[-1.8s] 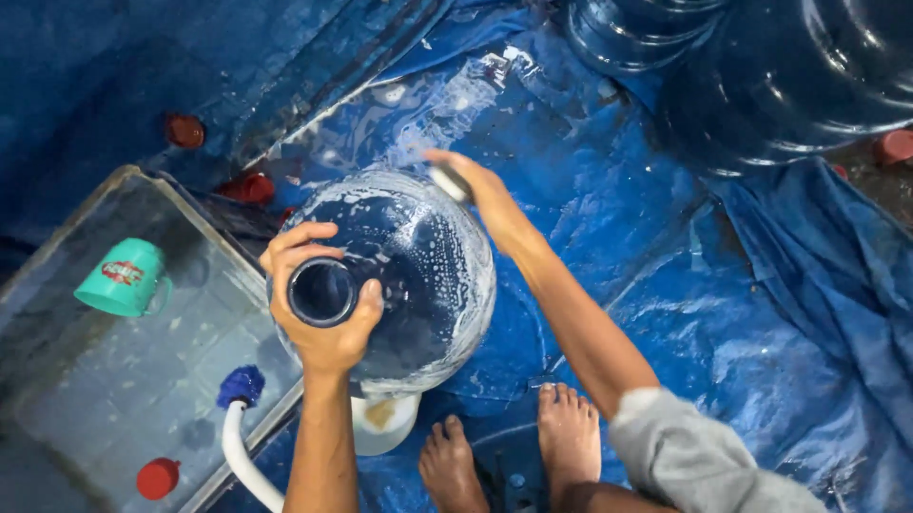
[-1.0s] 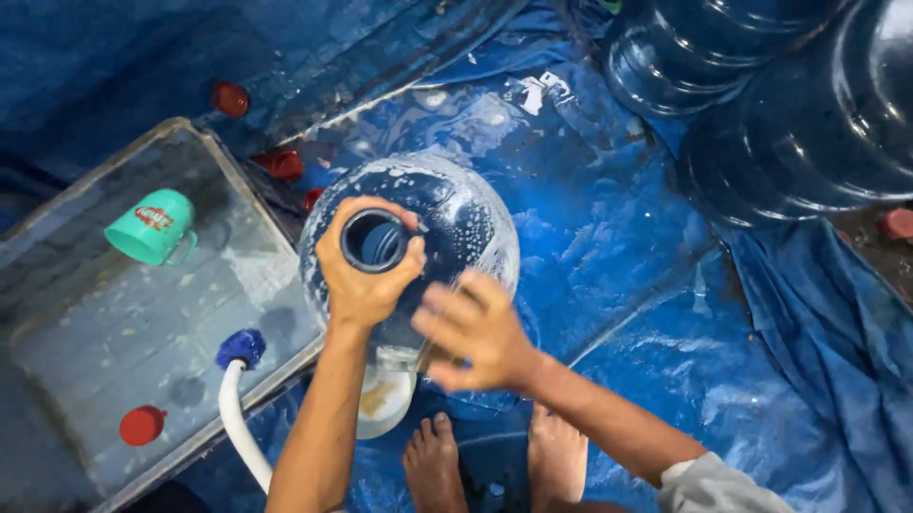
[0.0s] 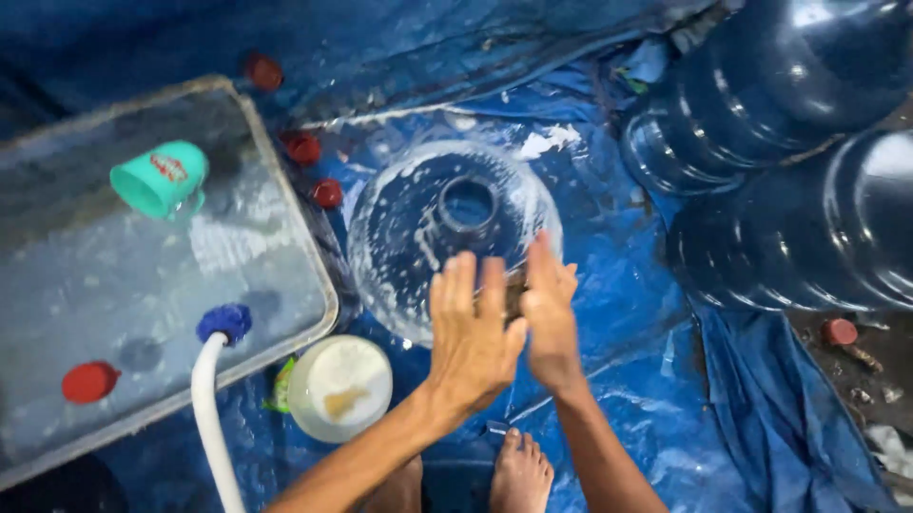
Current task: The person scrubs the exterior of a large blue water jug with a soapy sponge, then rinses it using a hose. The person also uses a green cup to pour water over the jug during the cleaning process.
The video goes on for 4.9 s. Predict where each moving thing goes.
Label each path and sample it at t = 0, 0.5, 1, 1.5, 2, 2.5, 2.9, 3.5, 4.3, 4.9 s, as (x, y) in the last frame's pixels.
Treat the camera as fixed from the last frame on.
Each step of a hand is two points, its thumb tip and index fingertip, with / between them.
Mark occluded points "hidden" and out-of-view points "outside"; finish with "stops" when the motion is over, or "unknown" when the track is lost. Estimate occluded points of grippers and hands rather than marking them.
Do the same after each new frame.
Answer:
large blue water jug: (454, 242) (454, 242) (451, 245) (572, 297) (556, 290) (543, 279) (526, 279) (523, 298) (527, 304) (525, 280)
small dark scrub brush: (511, 292) (392, 248) (359, 254) (348, 370) (341, 362) (461, 259) (472, 248) (458, 238) (443, 222) (479, 253)
left hand: (518, 305)/(487, 251) (403, 286)/(399, 248) (364, 288)/(340, 246) (350, 391)/(346, 375) (354, 359)/(357, 343) (477, 288)/(463, 249) (463, 254)/(459, 253) (455, 242)/(446, 240) (460, 242)/(457, 252) (470, 277)/(460, 248)
right hand: (525, 286)/(535, 233) (550, 291)/(552, 236) (437, 224)/(480, 169) (773, 300)/(785, 297) (758, 315)/(761, 318) (706, 315)/(717, 303) (669, 315)/(692, 306) (656, 340)/(679, 312) (675, 340)/(690, 309) (686, 313)/(700, 294)

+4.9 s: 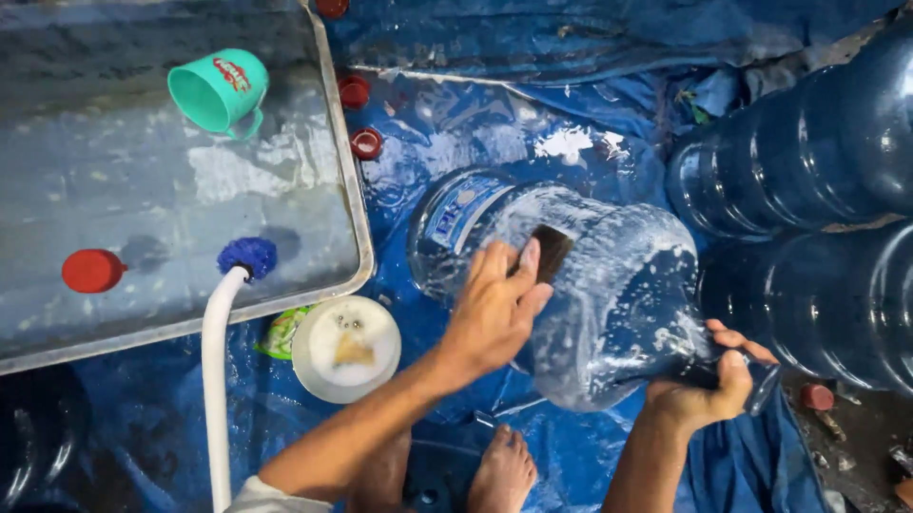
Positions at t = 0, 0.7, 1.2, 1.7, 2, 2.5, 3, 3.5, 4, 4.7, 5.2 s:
large blue water jug: (573, 289) (595, 274) (583, 286) (588, 294) (590, 300) (592, 308) (587, 308) (591, 287) (584, 272) (613, 327) (606, 340)
small dark scrub brush: (544, 252) (537, 251) (524, 260) (555, 299) (568, 311) (556, 284) (559, 287) (474, 238) (541, 293) (359, 339) (360, 338)
left hand: (530, 274)/(523, 242) (529, 278)/(524, 238) (521, 290)/(517, 250) (552, 323)/(560, 301) (555, 324)/(575, 295) (531, 275)/(540, 248) (525, 277)/(536, 251) (495, 260)/(498, 248) (513, 306)/(529, 280) (365, 355)/(357, 326) (371, 350)/(363, 322)
right hand: (738, 363)/(756, 348) (763, 350)/(755, 340) (753, 367)/(778, 352) (788, 371)/(804, 360) (787, 364)/(798, 364) (786, 370)/(798, 371) (781, 373)/(796, 366) (795, 304)/(792, 300) (753, 223)/(772, 223) (782, 382)/(770, 379) (786, 410)/(770, 407)

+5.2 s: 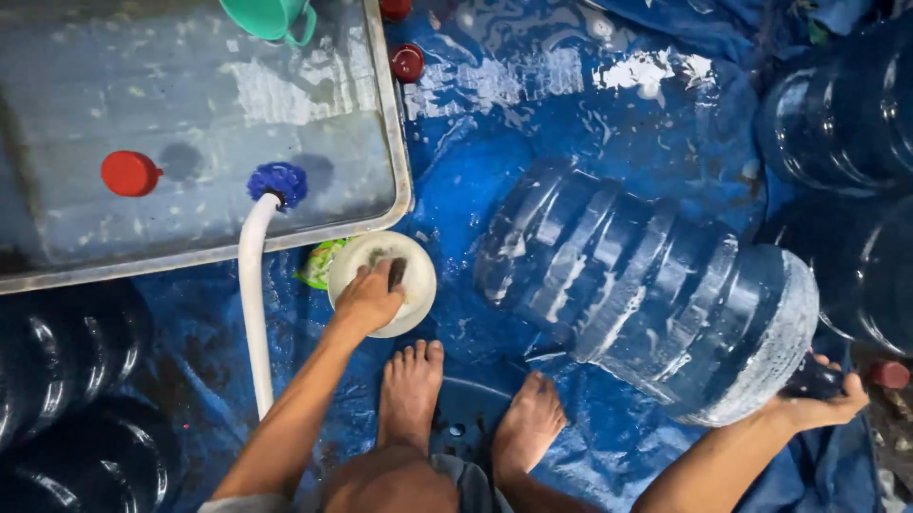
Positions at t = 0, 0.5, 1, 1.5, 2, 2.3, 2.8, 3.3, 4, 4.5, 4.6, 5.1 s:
large blue water jug: (653, 292) (647, 302) (643, 292) (635, 278) (630, 277) (643, 267) (640, 267) (625, 276) (637, 278) (622, 268) (612, 271) (612, 257)
small dark scrub brush: (394, 274) (502, 237) (504, 227) (473, 230) (500, 173) (503, 194) (495, 189) (501, 168) (503, 231) (512, 216) (536, 172) (545, 177)
left hand: (404, 286)/(397, 257) (515, 241)/(513, 189) (519, 231)/(509, 177) (492, 247)/(468, 194) (515, 208)/(505, 153) (518, 220)/(508, 171) (506, 213)/(493, 163) (512, 201)/(504, 146) (522, 240)/(511, 188) (523, 229)/(514, 178) (533, 196)/(527, 147) (536, 212)/(535, 162)
right hand: (856, 382)/(835, 377) (853, 370)/(841, 368) (840, 363)/(831, 361) (842, 363)/(836, 355) (833, 349)/(826, 349) (822, 361)/(818, 355) (831, 351)/(830, 342) (812, 338)/(804, 340) (796, 348)/(789, 344) (814, 328)/(817, 321) (818, 318)/(825, 312) (823, 311)/(819, 315)

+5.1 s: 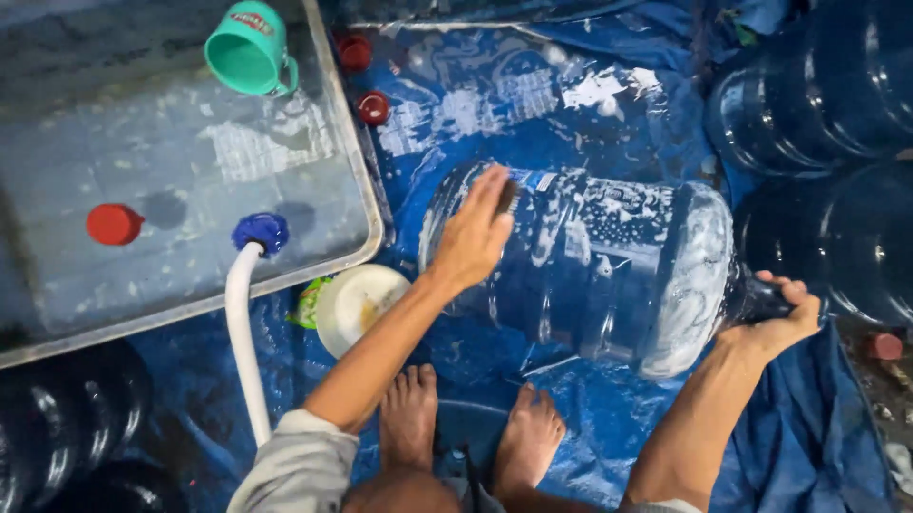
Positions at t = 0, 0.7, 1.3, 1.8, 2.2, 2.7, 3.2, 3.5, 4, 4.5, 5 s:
large blue water jug: (588, 266) (591, 255) (611, 256) (616, 274) (611, 262) (620, 289) (608, 307) (610, 280) (600, 301) (634, 291) (641, 285)
small dark scrub brush: (505, 200) (512, 291) (462, 191) (485, 234) (480, 222) (484, 222) (525, 308) (541, 176) (549, 198) (504, 261) (516, 253)
left hand: (501, 232)/(494, 187) (524, 292)/(515, 250) (484, 222)/(473, 177) (496, 255)/(493, 209) (493, 243)/(482, 197) (502, 241)/(493, 195) (530, 317)/(523, 265) (543, 205)/(541, 166) (547, 206)/(551, 192) (513, 269)/(506, 224) (531, 261)/(528, 221)
right hand: (791, 292)/(789, 296) (803, 294)/(792, 300) (815, 336)/(836, 311) (848, 321)/(839, 306) (844, 308)/(856, 294) (831, 340)/(853, 338) (859, 334)/(847, 332) (851, 330)/(867, 316) (833, 329)/(861, 315) (839, 341)/(851, 341) (838, 338)/(834, 341)

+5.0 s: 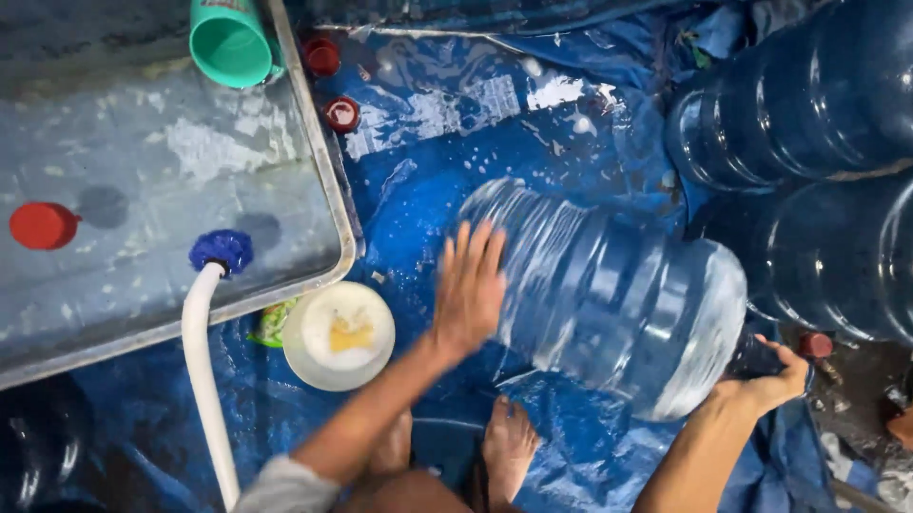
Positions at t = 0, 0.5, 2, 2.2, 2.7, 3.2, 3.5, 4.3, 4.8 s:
large blue water jug: (606, 299) (581, 281) (571, 268) (577, 267) (575, 256) (585, 244) (597, 236) (563, 290) (561, 303)
small dark scrub brush: (489, 271) (562, 290) (523, 313) (533, 320) (574, 264) (574, 228) (553, 285) (565, 303) (538, 247)
left hand: (504, 279)/(501, 240) (569, 303)/(571, 254) (540, 324)/(525, 267) (545, 341)/(524, 290) (581, 287)/(575, 228) (580, 274)/(566, 214) (576, 311)/(540, 248) (561, 290)/(564, 227) (546, 264)/(543, 204)
right hand: (783, 351)/(779, 354) (781, 333)/(785, 337) (792, 311)/(803, 297) (789, 308)/(805, 300) (788, 283)/(797, 285) (795, 274)/(796, 289) (774, 293)/(797, 297) (780, 316)/(794, 317) (761, 373)/(784, 343)

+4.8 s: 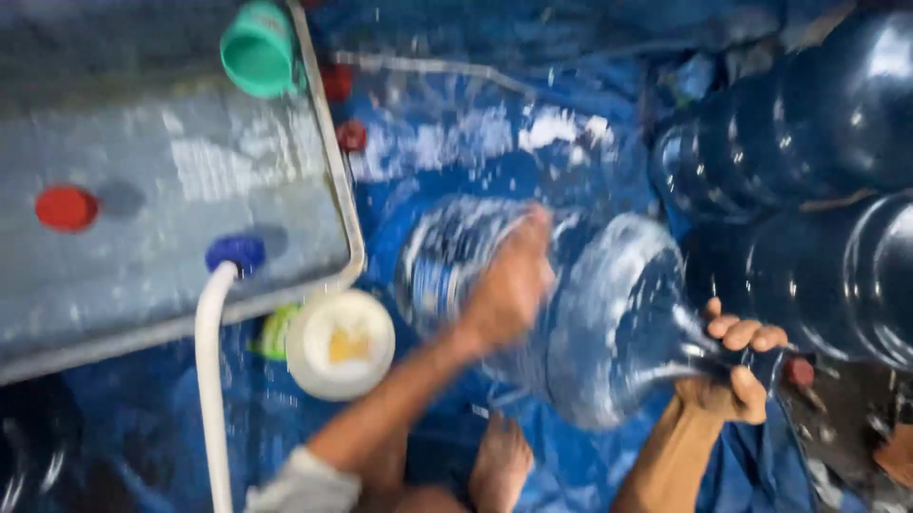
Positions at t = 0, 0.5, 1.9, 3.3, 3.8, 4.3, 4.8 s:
large blue water jug: (556, 306) (565, 302) (568, 308) (568, 293) (582, 281) (553, 309) (572, 280)
small dark scrub brush: (536, 249) (519, 246) (519, 270) (524, 292) (540, 337) (567, 189) (545, 322)
left hand: (544, 265)/(541, 211) (534, 274)/(524, 218) (526, 281)/(518, 227) (521, 296)/(514, 246) (542, 342)/(534, 300) (574, 210)/(569, 174) (552, 338)/(542, 289)
right hand: (742, 369)/(762, 341) (749, 367)/(770, 349) (759, 364)/(776, 343) (768, 326)/(784, 314) (780, 311)/(788, 317) (734, 326)/(753, 311) (773, 328)/(780, 319)

